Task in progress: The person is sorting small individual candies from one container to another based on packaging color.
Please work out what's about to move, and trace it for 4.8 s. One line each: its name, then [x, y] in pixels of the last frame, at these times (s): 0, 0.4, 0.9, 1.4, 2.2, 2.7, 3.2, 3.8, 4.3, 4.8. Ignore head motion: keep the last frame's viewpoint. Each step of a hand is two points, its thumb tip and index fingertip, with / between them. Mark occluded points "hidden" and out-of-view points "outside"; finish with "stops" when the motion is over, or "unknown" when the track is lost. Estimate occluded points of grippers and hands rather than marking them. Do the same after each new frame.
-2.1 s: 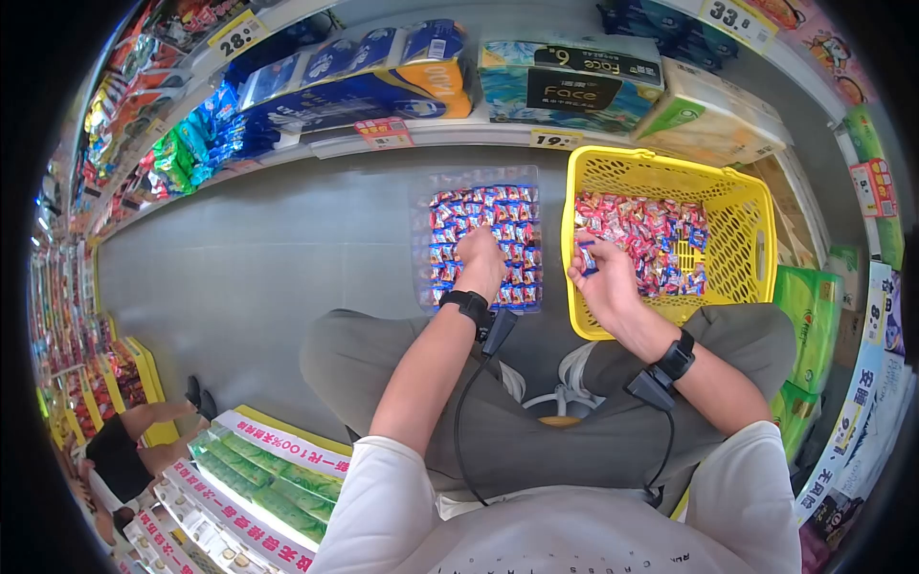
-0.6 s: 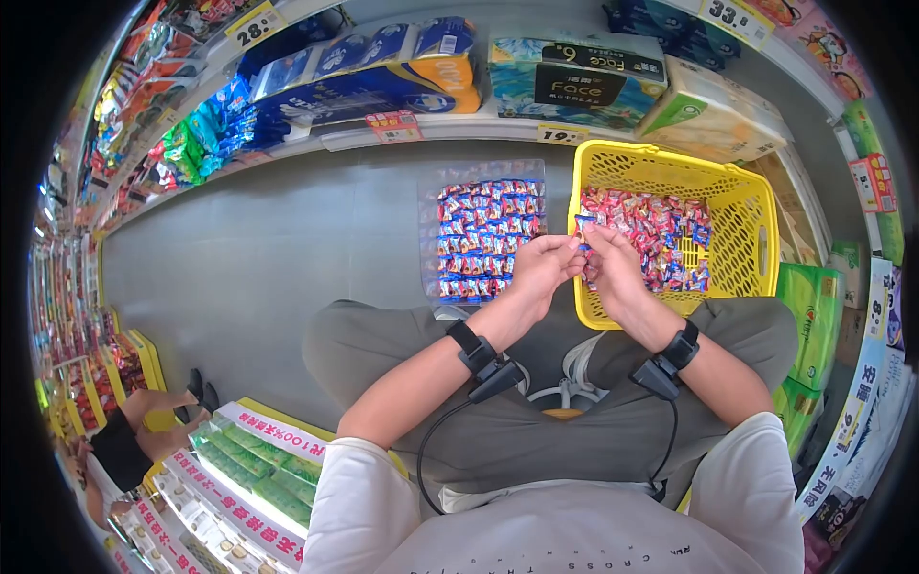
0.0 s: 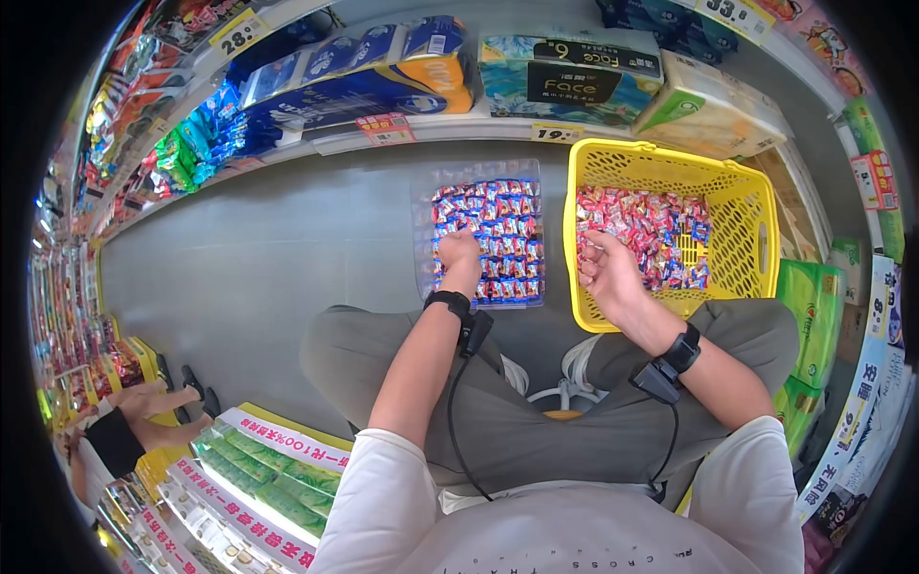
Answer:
blue-wrapped candy: hidden hidden hidden hidden hidden [588, 233] [571, 232] [466, 224] [437, 237] hidden
left hand: [468, 225]/[470, 230] [474, 231]/[469, 234] [518, 214]/[519, 212] [599, 252]/[602, 254] [586, 238]/[586, 241] [593, 237]/[589, 236] [559, 230]/[562, 230] [469, 226]/[472, 225] [439, 235]/[447, 238] [439, 236]/[445, 236]
right hand: [594, 230]/[594, 236] [592, 232]/[590, 234] [635, 227]/[631, 228] [593, 275]/[598, 274] [591, 266]/[601, 271] [593, 218]/[592, 251] [590, 220]/[582, 227] [587, 233]/[582, 231] stops

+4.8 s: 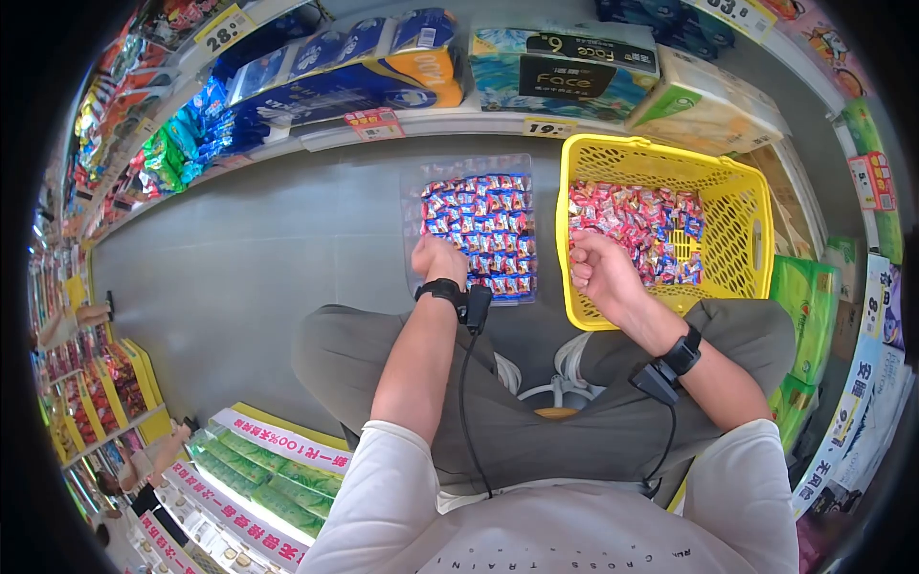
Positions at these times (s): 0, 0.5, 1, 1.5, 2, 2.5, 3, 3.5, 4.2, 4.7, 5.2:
blue-wrapped candy: hidden hidden hidden hidden hidden hidden [620, 220] [575, 236] [559, 242] [553, 231] [554, 229]
left hand: [429, 232]/[435, 232] [556, 224]/[559, 222] [566, 236]/[550, 223] [599, 230]/[587, 219] [607, 232]/[595, 224] [604, 241]/[595, 232] [587, 223]/[578, 215] [562, 225]/[564, 228] [547, 215]/[559, 220] [544, 215]/[559, 219] [546, 216]/[549, 216]
right hand: [581, 236]/[578, 235] [602, 231]/[600, 229] [640, 214]/[653, 221] [674, 208]/[687, 213] [677, 221]/[692, 221] [663, 224]/[669, 230] [623, 207]/[620, 209] [584, 221]/[580, 215] [577, 231]/[583, 247] [562, 236]/[570, 254] [568, 233]/[580, 247]

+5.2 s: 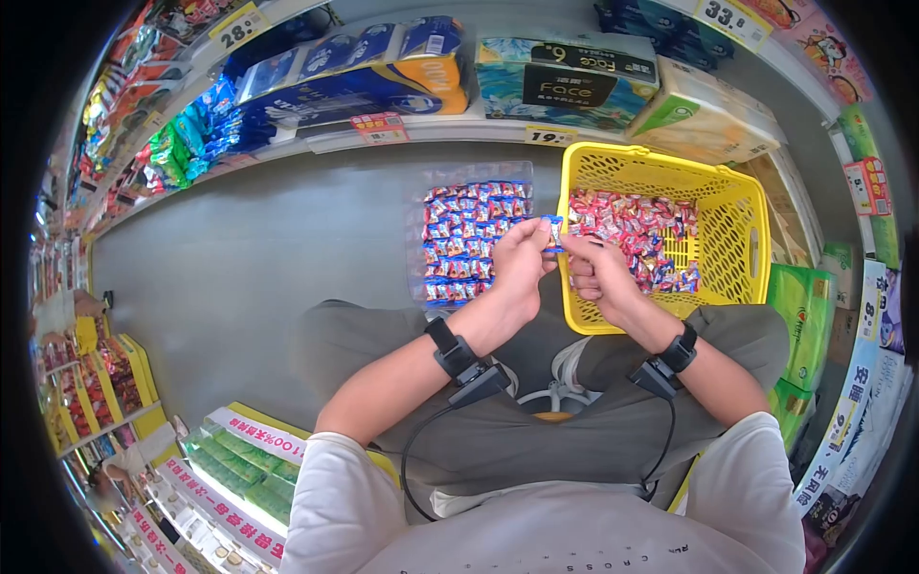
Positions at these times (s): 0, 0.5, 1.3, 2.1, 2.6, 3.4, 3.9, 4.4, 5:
blue-wrapped candy: [554, 232] [562, 239] [490, 211] [516, 209] hidden hidden hidden hidden hidden
blue-wrapped candy: hidden hidden hidden hidden [587, 242] [562, 234] [571, 225] [511, 201] [512, 189]
left hand: [547, 220]/[549, 221] [561, 235]/[558, 232] [489, 208]/[483, 205] [512, 202]/[509, 201] [520, 193]/[519, 194] [557, 218]/[556, 217] [566, 235]/[567, 240] [513, 195]/[514, 200] [517, 185]/[513, 183]

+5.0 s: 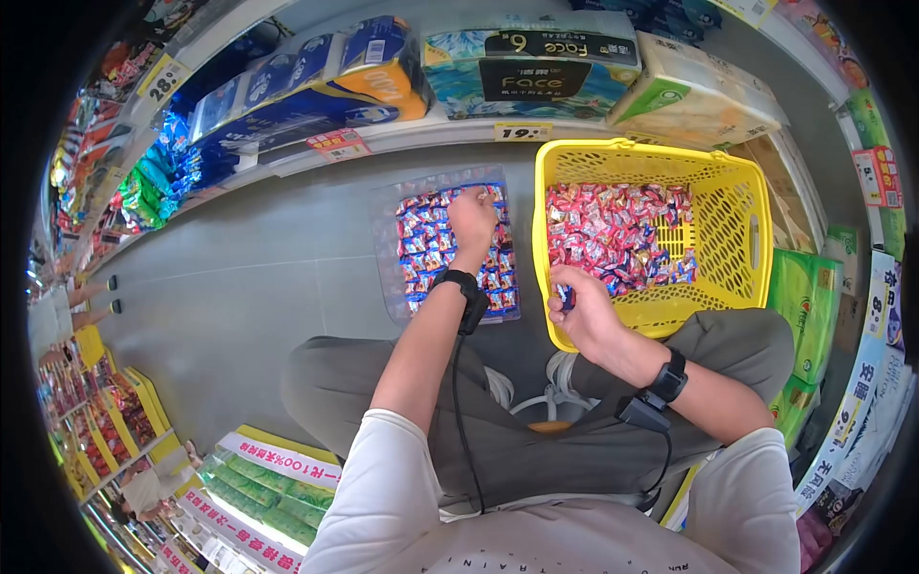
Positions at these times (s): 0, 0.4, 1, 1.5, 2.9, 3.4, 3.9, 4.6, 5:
blue-wrapped candy: [566, 297] [558, 276] [550, 252] [535, 255] [469, 199] hidden hidden hidden hidden
left hand: [490, 191]/[486, 188] [492, 194]/[489, 194] [537, 245]/[536, 251] [523, 232]/[521, 224] [476, 199]/[471, 202] [475, 193]/[470, 197] [557, 231]/[561, 239] [543, 210]/[549, 218] [537, 209]/[542, 216]
right hand: [556, 271]/[554, 270] [560, 260]/[553, 254] [562, 247]/[559, 241] [558, 248]/[549, 252] [560, 269]/[561, 261] [567, 266]/[563, 265] [612, 232]/[616, 238] [601, 300]/[618, 278] [594, 268]/[612, 275]

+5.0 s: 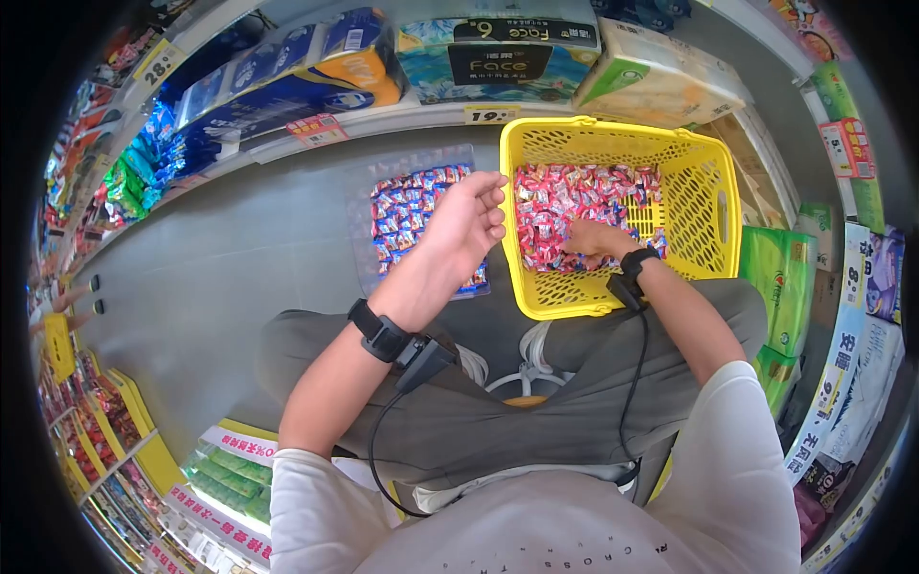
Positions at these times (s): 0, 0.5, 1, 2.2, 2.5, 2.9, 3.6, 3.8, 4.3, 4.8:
blue-wrapped candy: hidden [516, 199] [506, 200] [489, 197] [410, 194] hidden hidden hidden hidden hidden
blue-wrapped candy: hidden hidden hidden hidden hidden hidden [511, 214] [512, 218] [493, 216] [466, 200]
left hand: [498, 174]/[503, 180] [515, 205]/[513, 197] [506, 205]/[501, 195] [479, 209]/[483, 209] [410, 195]/[410, 197] [417, 192]/[414, 192] [473, 182]/[476, 185] [497, 207]/[500, 208] [479, 219]/[485, 221] [455, 212]/[459, 209]
right hand: [562, 242]/[579, 249] [534, 193]/[522, 193] [526, 194]/[515, 222] [520, 194]/[523, 202] [515, 210]/[522, 214] [515, 211]/[521, 215] [520, 219]/[507, 199] [518, 225]/[508, 196] [499, 218]/[497, 226] [513, 212]/[510, 207]

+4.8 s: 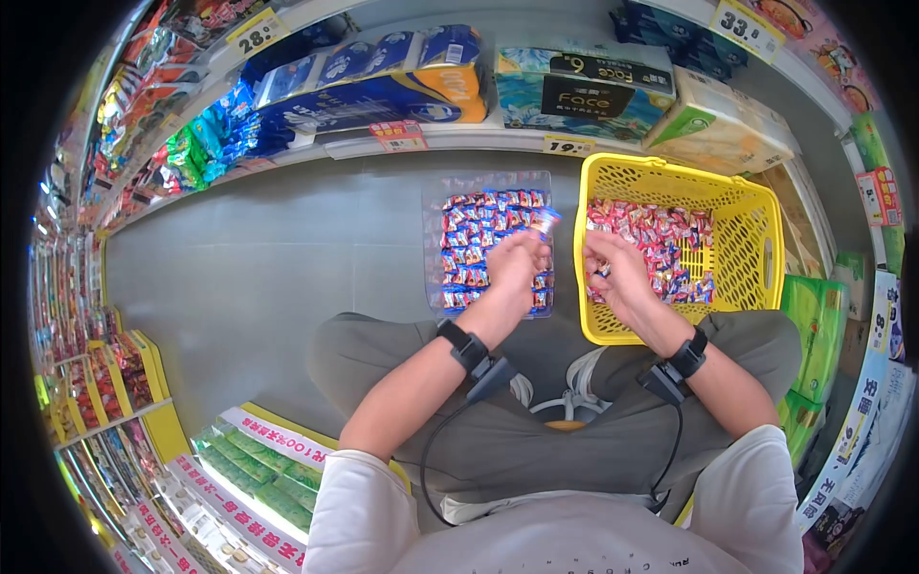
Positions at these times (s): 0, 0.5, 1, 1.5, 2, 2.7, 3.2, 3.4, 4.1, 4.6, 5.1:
blue-wrapped candy: [603, 270] [601, 273] [598, 272] [592, 255] [593, 245] [452, 220] hidden hidden hidden hidden hidden
left hand: [535, 232]/[538, 230] [466, 219]/[471, 216] [477, 209]/[480, 216] [581, 233]/[581, 241] [576, 249]/[579, 251] [455, 217]/[453, 221] [458, 221]/[455, 225] [469, 220]/[470, 221] [598, 261]/[597, 260] [608, 261]/[608, 254] [607, 246]/[605, 238]
right hand: [592, 237]/[588, 234] [592, 250]/[589, 245] [595, 251]/[591, 237] [594, 241]/[590, 216] [595, 234]/[597, 244] [596, 248]/[594, 245] [597, 248]/[595, 246] [608, 241]/[604, 240] [656, 242]/[653, 244] [666, 244]/[679, 250] [658, 241]/[654, 245]

